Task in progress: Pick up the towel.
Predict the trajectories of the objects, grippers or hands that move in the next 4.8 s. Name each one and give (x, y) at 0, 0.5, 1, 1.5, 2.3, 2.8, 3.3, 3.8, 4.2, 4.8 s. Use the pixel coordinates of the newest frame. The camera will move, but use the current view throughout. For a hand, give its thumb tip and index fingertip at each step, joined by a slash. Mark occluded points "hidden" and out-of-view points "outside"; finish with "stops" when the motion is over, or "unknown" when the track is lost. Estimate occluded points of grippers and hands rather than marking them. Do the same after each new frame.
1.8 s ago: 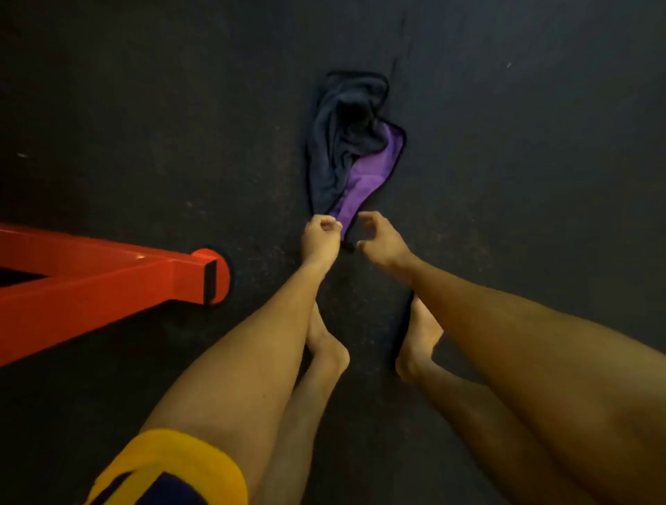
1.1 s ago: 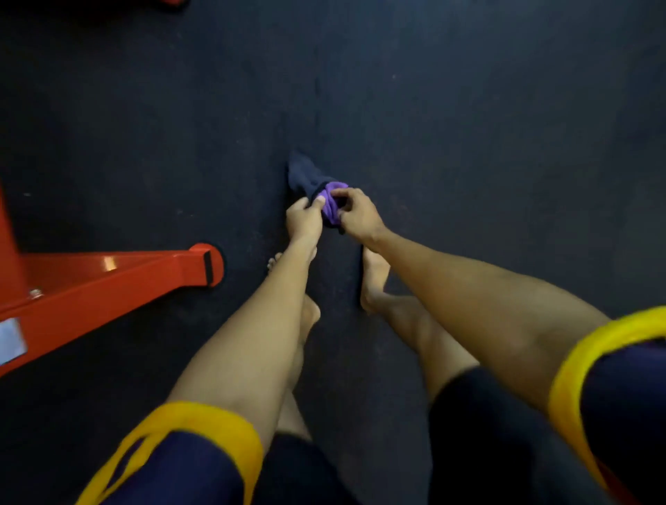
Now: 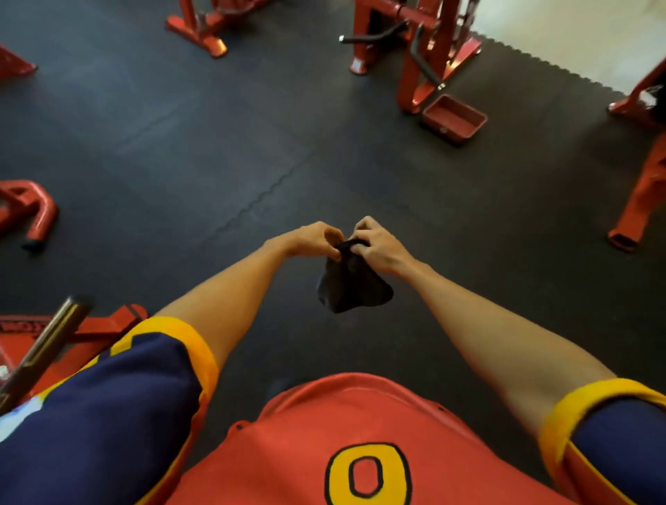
purple and dark grey towel: (353, 279) (460, 252) (521, 198) (529, 139) (617, 61) (616, 12) outside outside outside outside
left hand: (337, 259)/(343, 250) (441, 221)/(414, 220) (550, 167)/(540, 171) (542, 112)/(560, 105) (616, 44)/(599, 62) outside/(605, 1) outside outside outside outside
right hand: (353, 246)/(348, 248) (553, 202)/(538, 201) (551, 164)/(538, 161) (562, 144)/(569, 137) (663, 23)/(665, 31) (649, 5)/(659, 4) outside outside outside outside

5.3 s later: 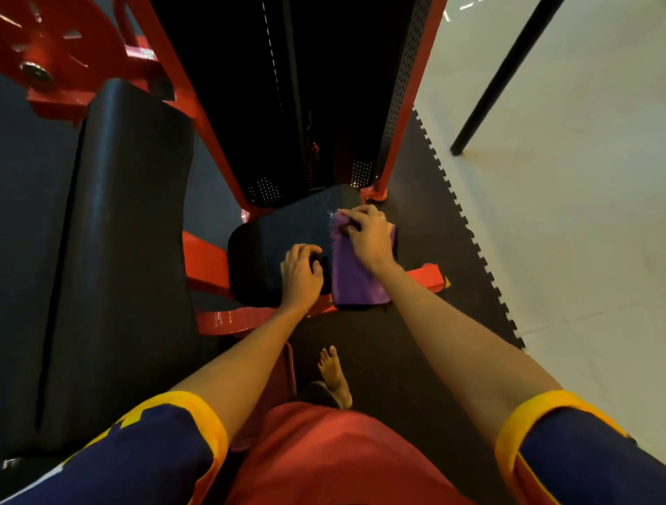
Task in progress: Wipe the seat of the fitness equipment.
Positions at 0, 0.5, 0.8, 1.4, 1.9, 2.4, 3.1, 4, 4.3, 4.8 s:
purple and dark grey towel: (358, 266) (358, 254) (354, 233) (355, 228) (355, 218) (364, 225) (348, 223) (331, 214) (346, 214) (333, 212)
left hand: (316, 264)/(318, 253) (323, 231)/(318, 214) (322, 233)/(316, 214) (324, 230)/(318, 216) (325, 228)/(319, 206) (326, 226)/(319, 205) (317, 231)/(307, 215) (317, 233)/(300, 214) (311, 229)/(294, 217) (301, 236)/(280, 230)
right hand: (350, 229)/(344, 212) (334, 254)/(343, 225) (337, 214)/(347, 190) (353, 199)/(364, 192) (351, 182)/(357, 181) (360, 187)/(364, 197) (330, 223)/(326, 204) (314, 202)/(309, 187) (334, 213)/(325, 206) (317, 210)/(302, 209)

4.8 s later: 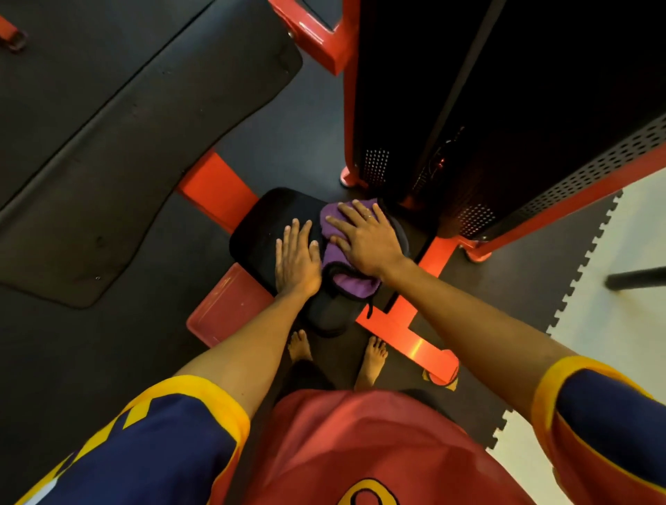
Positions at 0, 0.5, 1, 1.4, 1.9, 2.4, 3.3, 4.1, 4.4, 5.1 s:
purple and dark grey towel: (354, 248) (344, 241) (340, 242) (343, 235) (344, 239) (327, 226) (308, 222) (282, 217) (281, 205) (312, 215)
left hand: (310, 242)/(302, 221) (310, 241)/(302, 221) (310, 246)/(298, 223) (311, 243)/(299, 221) (310, 243)/(297, 224) (301, 244)/(276, 231) (293, 245)/(270, 235) (291, 237)/(264, 233) stops
right hand: (335, 235)/(334, 220) (325, 231)/(324, 216) (322, 244)/(319, 228) (333, 221)/(348, 201) (335, 221)/(349, 201) (320, 222)/(309, 201) (294, 221)/(282, 215) (267, 203)/(264, 192) (261, 189)/(272, 194) (308, 212)/(300, 191)

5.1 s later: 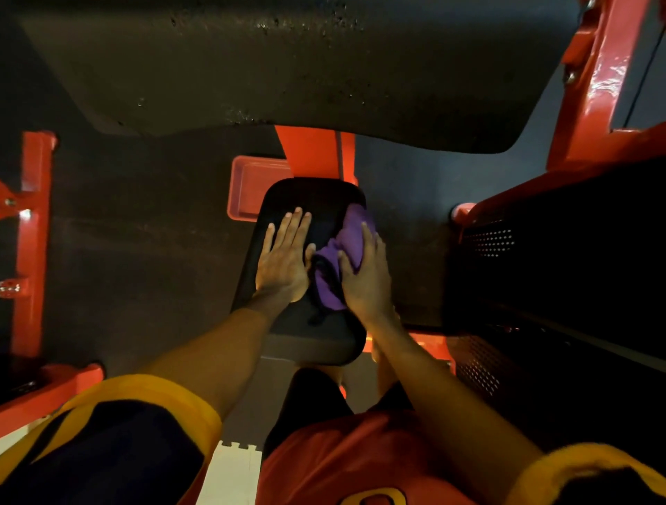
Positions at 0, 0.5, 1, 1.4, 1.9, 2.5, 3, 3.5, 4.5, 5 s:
purple and dark grey towel: (343, 255) (339, 242) (332, 248) (321, 237) (311, 245) (303, 259) (299, 230) (285, 212) (256, 213) (257, 201)
left hand: (308, 244)/(303, 214) (307, 246)/(304, 213) (290, 245)/(278, 220) (271, 265)/(256, 239) (270, 265)/(257, 238) (268, 265)/(256, 240) (273, 261)/(248, 234) (275, 262)/(252, 237) (270, 261)/(251, 242) (269, 259)/(249, 240)
right hand: (341, 251)/(365, 224) (342, 237)/(359, 211) (322, 253)/(327, 216) (305, 233)/(317, 205) (287, 252)/(307, 225) (286, 284)/(299, 247) (284, 248)/(289, 207) (276, 239)/(278, 197) (245, 224)/(261, 208) (256, 211)/(259, 185)

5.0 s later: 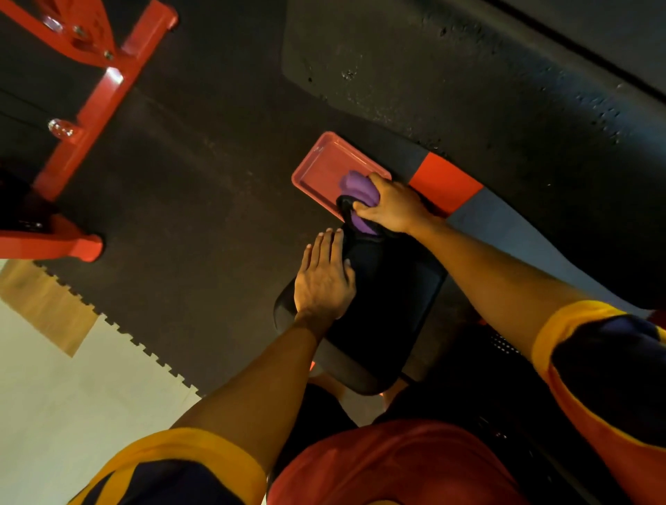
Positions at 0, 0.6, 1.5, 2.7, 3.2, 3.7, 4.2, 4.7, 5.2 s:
purple and dark grey towel: (360, 202) (368, 237) (350, 268) (315, 243) (336, 267) (341, 291) (340, 306) (298, 270) (293, 268)
left hand: (345, 262)/(334, 233) (341, 263)/(332, 234) (312, 298)/(301, 271) (312, 310)/(302, 275) (313, 309)/(304, 273) (311, 308)/(303, 274) (297, 318)/(276, 297) (292, 318)/(273, 297) (291, 320)/(271, 300)
right hand: (356, 211)/(369, 188) (352, 257)/(363, 221) (326, 288)/(345, 247) (297, 248)/(312, 238) (329, 287)/(335, 263) (329, 310)/(337, 280) (320, 332)/(333, 281) (292, 291)/(286, 251) (282, 286)/(282, 251)

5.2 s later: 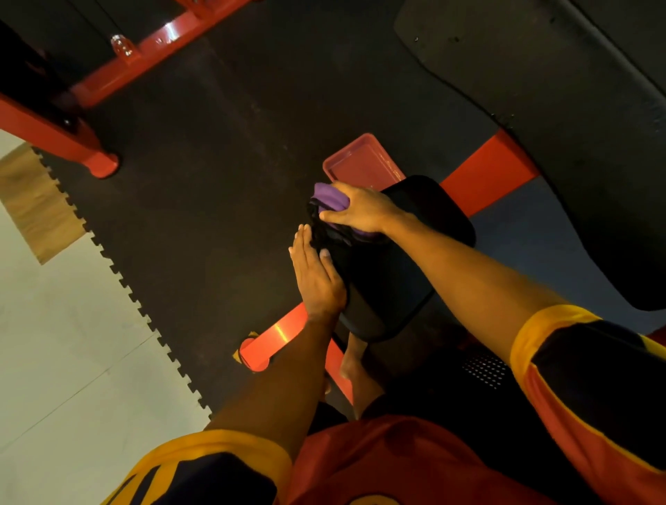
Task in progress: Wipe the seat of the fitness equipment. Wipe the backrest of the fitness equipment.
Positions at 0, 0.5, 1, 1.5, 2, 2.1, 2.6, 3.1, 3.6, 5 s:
purple and dark grey towel: (335, 206) (356, 211) (334, 226) (309, 245) (324, 278) (311, 264) (175, 281) (105, 267) (145, 137) outside
left hand: (319, 250)/(305, 229) (310, 238)/(313, 225) (294, 239)/(312, 242) (270, 268)/(290, 272) (262, 279)/(279, 279) (254, 282)/(272, 280) (135, 261)/(152, 254) (85, 251)/(78, 225) (126, 147)/(122, 135) outside
right hand: (322, 216)/(328, 190) (346, 223)/(360, 193) (319, 236)/(335, 205) (302, 279)/(303, 232) (324, 314)/(315, 267) (308, 294)/(299, 247) (162, 306)/(159, 250) (77, 262)/(87, 201) (149, 98)/(164, 93) (400, 12)/(403, 16)

